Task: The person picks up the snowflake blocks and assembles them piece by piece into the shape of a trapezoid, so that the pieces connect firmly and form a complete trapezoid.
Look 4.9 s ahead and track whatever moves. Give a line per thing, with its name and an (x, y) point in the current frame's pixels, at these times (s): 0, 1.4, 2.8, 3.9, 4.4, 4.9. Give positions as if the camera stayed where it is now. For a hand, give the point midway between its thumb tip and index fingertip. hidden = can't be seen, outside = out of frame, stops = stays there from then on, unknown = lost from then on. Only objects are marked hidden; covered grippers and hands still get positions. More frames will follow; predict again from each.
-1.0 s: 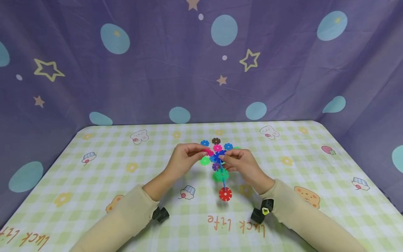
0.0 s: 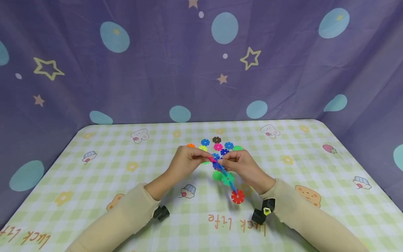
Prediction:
pink snowflake block: (192, 158) (192, 158) (189, 158) (203, 159) (207, 160) (207, 161)
left hand: (204, 158) (183, 152) (186, 159) (197, 159) (202, 160) (203, 161)

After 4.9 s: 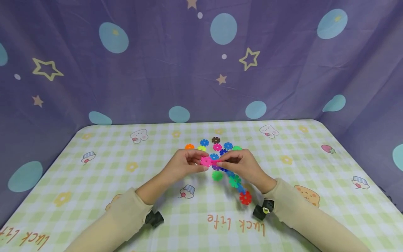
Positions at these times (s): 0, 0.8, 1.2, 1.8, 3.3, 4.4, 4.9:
pink snowflake block: (206, 162) (207, 165) (208, 164) (209, 162) (209, 159) (213, 158) (212, 160)
orange snowflake block: (190, 147) (190, 147) (190, 147) hidden (186, 148) (202, 155) (204, 158)
left hand: (202, 162) (204, 165) (204, 164) (191, 153) (182, 148) (194, 154) (197, 156)

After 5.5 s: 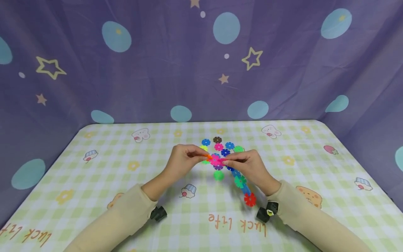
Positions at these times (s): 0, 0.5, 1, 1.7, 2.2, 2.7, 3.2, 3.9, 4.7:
pink snowflake block: (215, 161) (219, 164) (224, 163) (225, 163) (228, 159) (229, 162) (228, 164) stops
orange snowflake block: (208, 157) (213, 159) (218, 159) (218, 159) stops
light green snowflake block: (206, 162) (206, 162) (206, 162) (207, 160) (201, 160) (205, 157) (212, 154) stops
left hand: (202, 157) (205, 158) (202, 153) (199, 159) (197, 162) (199, 155) (204, 151) stops

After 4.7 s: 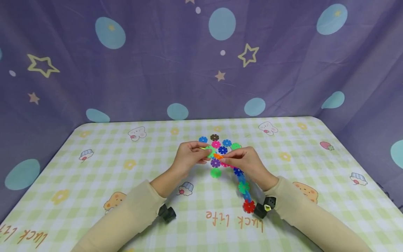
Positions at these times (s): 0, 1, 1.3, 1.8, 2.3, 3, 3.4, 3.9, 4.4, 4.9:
multicolored snowflake block chain: (239, 174) (240, 172) (238, 175) (240, 182) (241, 186) (241, 185) (241, 186) (239, 189) (232, 185) (227, 186)
pink snowflake block: hidden hidden (231, 167) (235, 175) (237, 178) (239, 176) (238, 179) (237, 181) (233, 178) (229, 178)
pink snowflake block: (225, 164) (227, 161) (225, 163) (229, 169) (232, 171) (235, 171) (234, 173) (233, 176) (230, 171) (227, 172)
orange snowflake block: (218, 156) (220, 155) (219, 157) (224, 161) (228, 164) (231, 163) (230, 164) (229, 167) (230, 161) (227, 162)
light green snowflake block: (210, 152) (214, 150) (215, 150) (219, 155) (222, 157) (226, 156) (225, 157) (225, 160) (226, 154) (225, 154)
left hand: (204, 148) (207, 148) (207, 147) (210, 153) (193, 141) (195, 146) (194, 147) stops
right hand: (215, 158) (217, 157) (216, 158) (217, 156) (217, 156) (221, 152) (218, 154) (217, 157) (221, 150) (220, 151)

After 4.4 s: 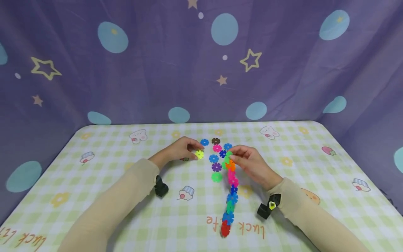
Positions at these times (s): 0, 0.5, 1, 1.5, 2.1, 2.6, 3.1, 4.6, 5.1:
multicolored snowflake block chain: (234, 190) (229, 191) (226, 191) (216, 186) (203, 182) (202, 183) (202, 183) (203, 186) (203, 187)
pink snowflake block: (234, 183) (230, 183) (227, 184) (220, 181) (208, 180) (207, 181) (207, 180) (208, 184) (209, 185)
pink snowflake block: (232, 176) (228, 177) (226, 177) (222, 174) (212, 175) (211, 176) (210, 175) (212, 180) (212, 180)
orange snowflake block: (231, 166) (229, 167) (228, 167) (226, 167) (217, 170) (217, 170) (217, 170) (220, 173) (219, 175)
yellow snowflake block: (199, 154) (198, 152) (197, 154) (204, 154) (209, 165) (210, 165) (210, 164) (214, 168) (215, 168)
left hand: (194, 153) (194, 153) (193, 154) (200, 154) (206, 166) (206, 165) (206, 164) (212, 168) (211, 168)
right hand: (223, 155) (221, 156) (221, 156) (224, 158) (218, 162) (218, 163) (218, 163) (217, 167) (218, 167)

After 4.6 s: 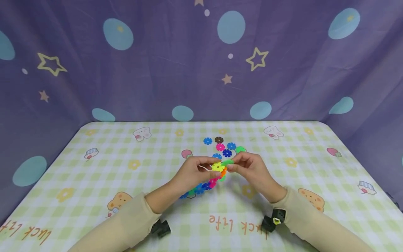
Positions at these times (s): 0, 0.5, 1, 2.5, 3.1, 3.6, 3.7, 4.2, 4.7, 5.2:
multicolored snowflake block chain: (207, 185) (207, 186) (212, 191) (210, 195) (208, 191) (207, 186) stops
pink snowflake block: (212, 183) (212, 184) (217, 187) (216, 193) (213, 187) (212, 183) stops
pink snowflake block: (215, 179) (216, 180) (221, 182) (221, 187) (218, 181) stops
orange snowflake block: (224, 173) (223, 174) (228, 177) (228, 183) (225, 177) stops
light green snowflake block: (227, 163) (228, 164) (232, 165) (234, 173) (230, 166) stops
yellow snowflake block: (218, 167) (219, 168) (225, 170) (225, 176) (222, 171) stops
light green snowflake block: (222, 179) (222, 179) (222, 179) (208, 175) (203, 164) (209, 170) (210, 170) (212, 168) stops
left hand: (216, 168) (215, 168) (206, 162) (203, 175) (197, 166) (201, 173) (202, 173) (204, 171) stops
right hand: (221, 166) (222, 166) (227, 169) (225, 175) (223, 170) (224, 167) (224, 168) stops

